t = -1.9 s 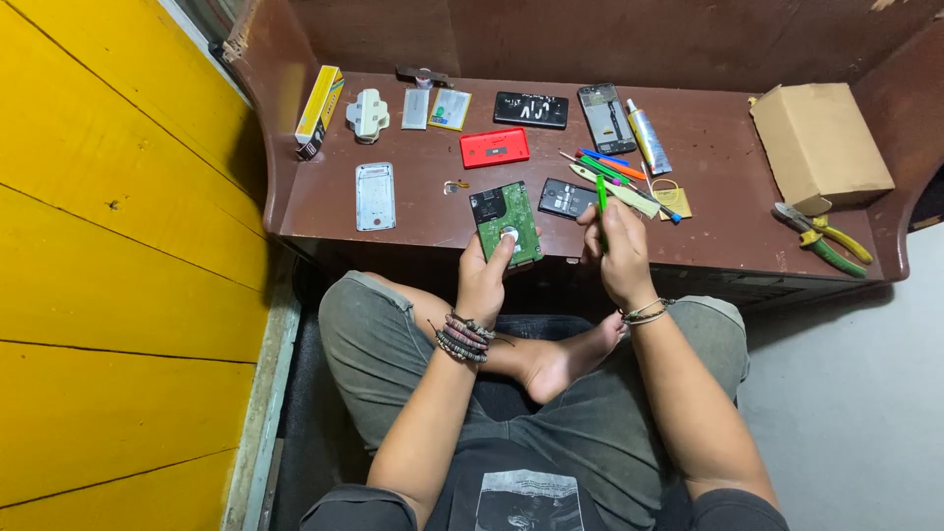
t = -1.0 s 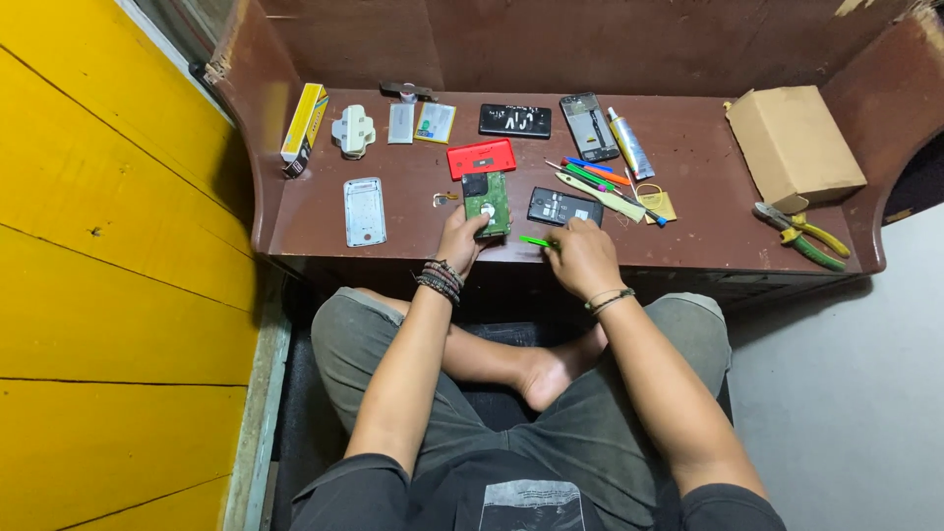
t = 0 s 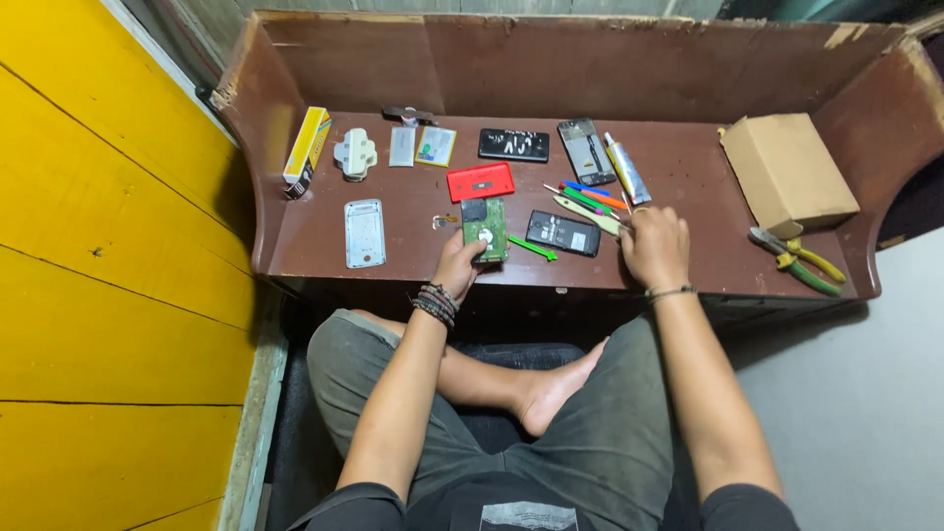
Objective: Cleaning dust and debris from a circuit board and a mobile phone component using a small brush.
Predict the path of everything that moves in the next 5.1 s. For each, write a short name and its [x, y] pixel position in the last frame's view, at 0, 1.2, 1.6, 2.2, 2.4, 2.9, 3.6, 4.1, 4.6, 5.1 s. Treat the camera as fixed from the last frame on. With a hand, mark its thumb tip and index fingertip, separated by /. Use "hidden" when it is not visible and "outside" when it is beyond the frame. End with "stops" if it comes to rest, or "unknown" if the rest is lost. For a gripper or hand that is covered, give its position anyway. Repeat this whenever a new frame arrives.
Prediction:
small cream-handled brush: [590, 215] [590, 215] [590, 215] [608, 225] [608, 225] [606, 225] [608, 224] [607, 223] [606, 221] [619, 207]
right hand: [622, 239]/[627, 229] [660, 239]/[659, 231] [657, 242]/[661, 237] [636, 248]/[644, 240] [628, 254]/[637, 243] [623, 253]/[632, 242] [618, 245]/[626, 235] [617, 244]/[625, 231] [627, 242]/[629, 228] [606, 226]/[620, 211]

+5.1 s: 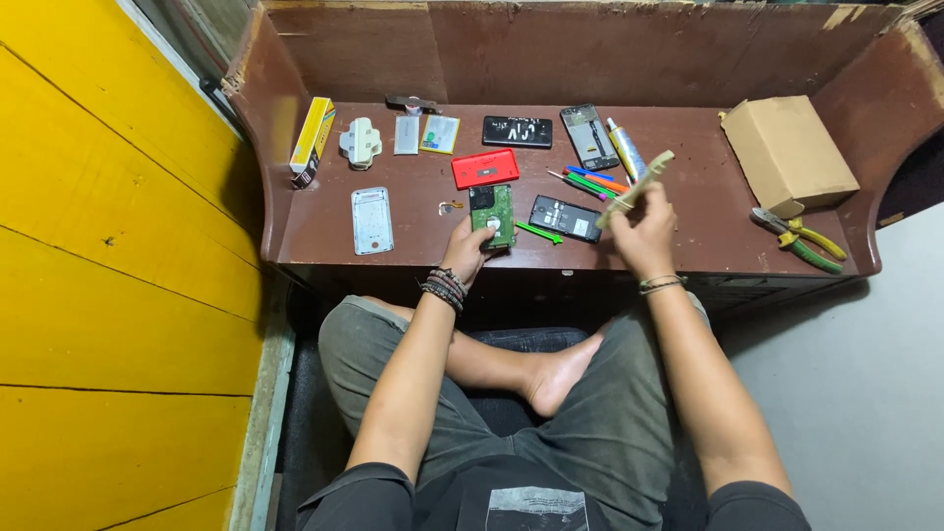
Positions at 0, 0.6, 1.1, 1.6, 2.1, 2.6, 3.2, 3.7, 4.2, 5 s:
small cream-handled brush: [634, 190] [547, 212] [523, 240] [508, 245] [510, 254] [525, 246] [532, 239] stops
left hand: [496, 226]/[494, 211] [479, 213]/[483, 203] [466, 207]/[482, 207] [471, 207]/[480, 209] [477, 211]/[485, 201] [481, 217]/[485, 205] stops
right hand: [614, 213]/[628, 197] [516, 212]/[515, 202] [499, 245]/[491, 239] [491, 241]/[482, 239] [497, 260]/[492, 255] [509, 248]/[505, 245] [516, 240]/[510, 237] [515, 245]/[508, 243] [513, 238]/[509, 236] [510, 244]/[510, 253]

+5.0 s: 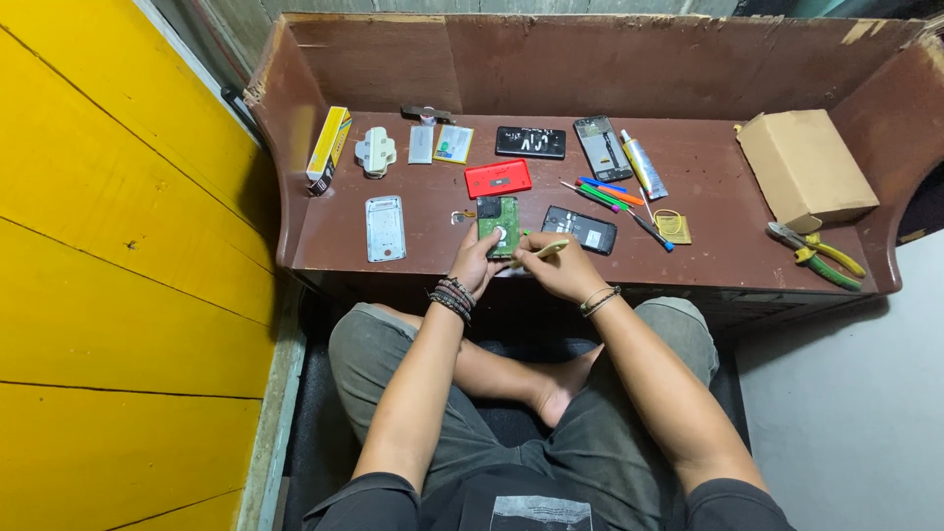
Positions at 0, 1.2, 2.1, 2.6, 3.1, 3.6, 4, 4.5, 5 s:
small cream-handled brush: [544, 251] [539, 253] [513, 264] [516, 271] [540, 255] [540, 254] [537, 249] [555, 240] [538, 247]
right hand: [521, 255]/[521, 263] [517, 253]/[517, 259] [495, 265]/[497, 263] [496, 274]/[499, 274] [512, 251]/[513, 252] [522, 259]/[521, 263] [515, 246]/[514, 250] [530, 229]/[529, 230] [517, 244]/[520, 244]

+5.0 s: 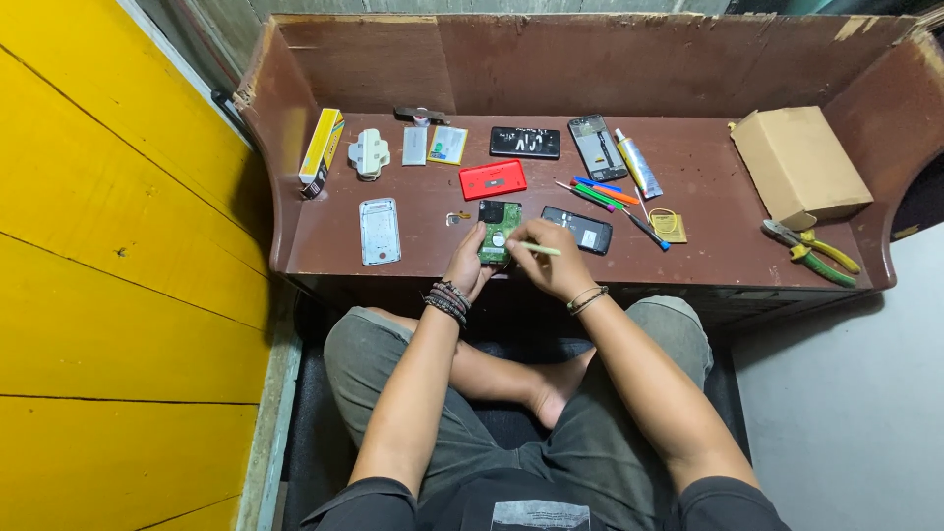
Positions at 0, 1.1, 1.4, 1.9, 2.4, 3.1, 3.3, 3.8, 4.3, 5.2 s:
hard drive with green circuit board: [499, 233] [490, 232] [495, 222] [498, 216] [503, 213] [499, 217] [500, 216] [496, 223] [492, 222] [504, 230]
small cream-handled brush: [533, 246] [510, 221] [518, 226] [506, 227] [510, 227] [509, 232] [505, 243] [522, 235] [533, 231] [558, 212]
left hand: [479, 221]/[493, 216] [474, 219]/[495, 218] [472, 210]/[495, 212] [475, 215]/[495, 216] [479, 217]/[500, 218] [477, 208]/[500, 215] [477, 204]/[499, 212] [474, 209]/[498, 214] [469, 205]/[492, 205] [485, 209]/[510, 215]
right hand: [512, 243]/[514, 243] [492, 223]/[494, 222] [494, 214]/[494, 215] [489, 221]/[490, 214] [488, 229]/[491, 229] [490, 224]/[488, 218] [487, 251]/[494, 252] [499, 240]/[501, 241] [512, 230]/[513, 233] [531, 207]/[531, 211]

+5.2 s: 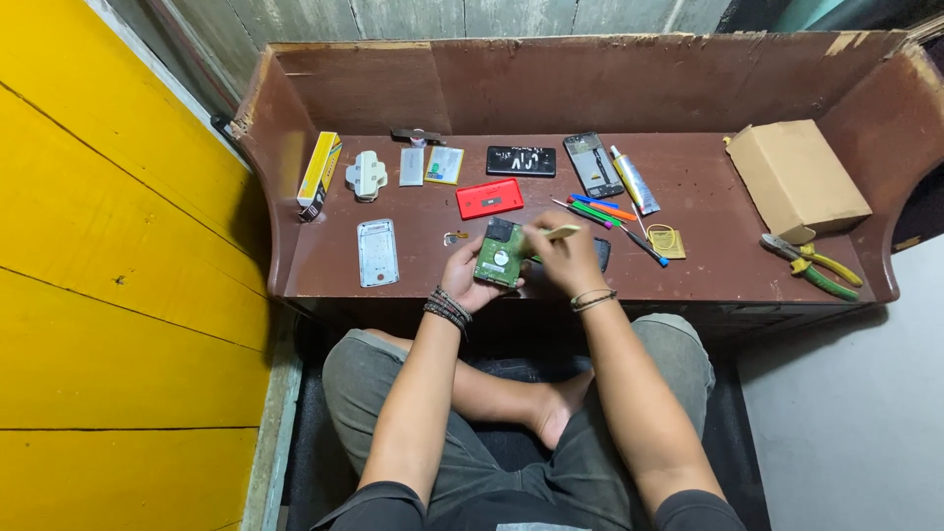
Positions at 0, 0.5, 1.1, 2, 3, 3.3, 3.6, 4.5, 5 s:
small cream-handled brush: [553, 235] [585, 225] [553, 245] [546, 253] [546, 252] [592, 232] [586, 233] [584, 242] [589, 243]
left hand: [482, 232]/[507, 237] [487, 231]/[521, 232] [483, 234]/[514, 249] [494, 238]/[514, 250] [495, 233]/[515, 248] [498, 229]/[523, 247] [498, 229]/[525, 245] stops
right hand: [527, 230]/[526, 234] [555, 227]/[555, 219] [521, 252]/[521, 245] [517, 251]/[515, 242] [518, 249]/[514, 243] [564, 226]/[558, 217] [558, 227]/[555, 221] [559, 242]/[557, 234] [561, 233]/[562, 227]

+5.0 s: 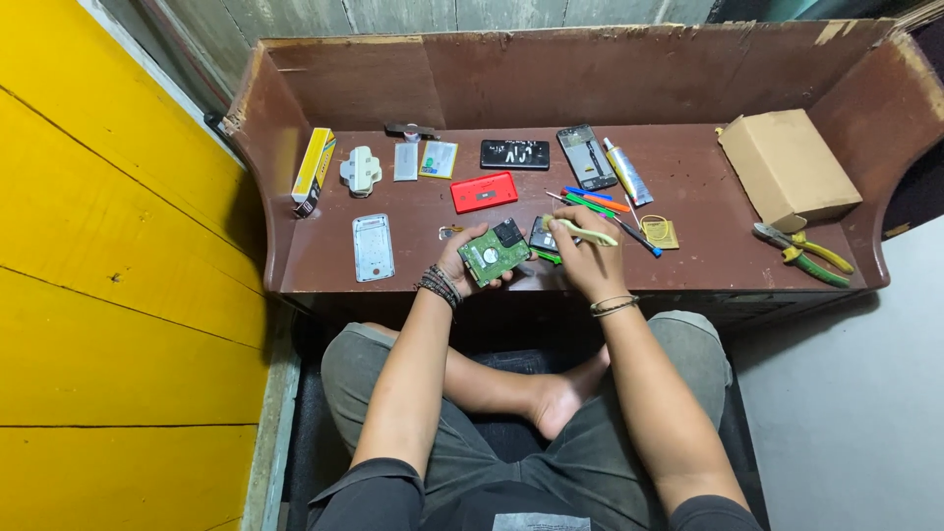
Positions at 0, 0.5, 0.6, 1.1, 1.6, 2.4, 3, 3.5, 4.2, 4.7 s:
small cream-handled brush: [581, 232] [582, 228] [577, 233] [550, 255] [544, 256] [504, 296] [494, 272] [493, 272] [542, 260] [535, 278]
right hand: [553, 223]/[554, 217] [555, 217]/[557, 207] [550, 221]/[554, 210] [525, 249]/[522, 240] [521, 251]/[520, 242] [492, 279]/[492, 270] [477, 266]/[476, 258] [471, 264]/[466, 256] [524, 243]/[521, 237] [504, 273]/[499, 265]

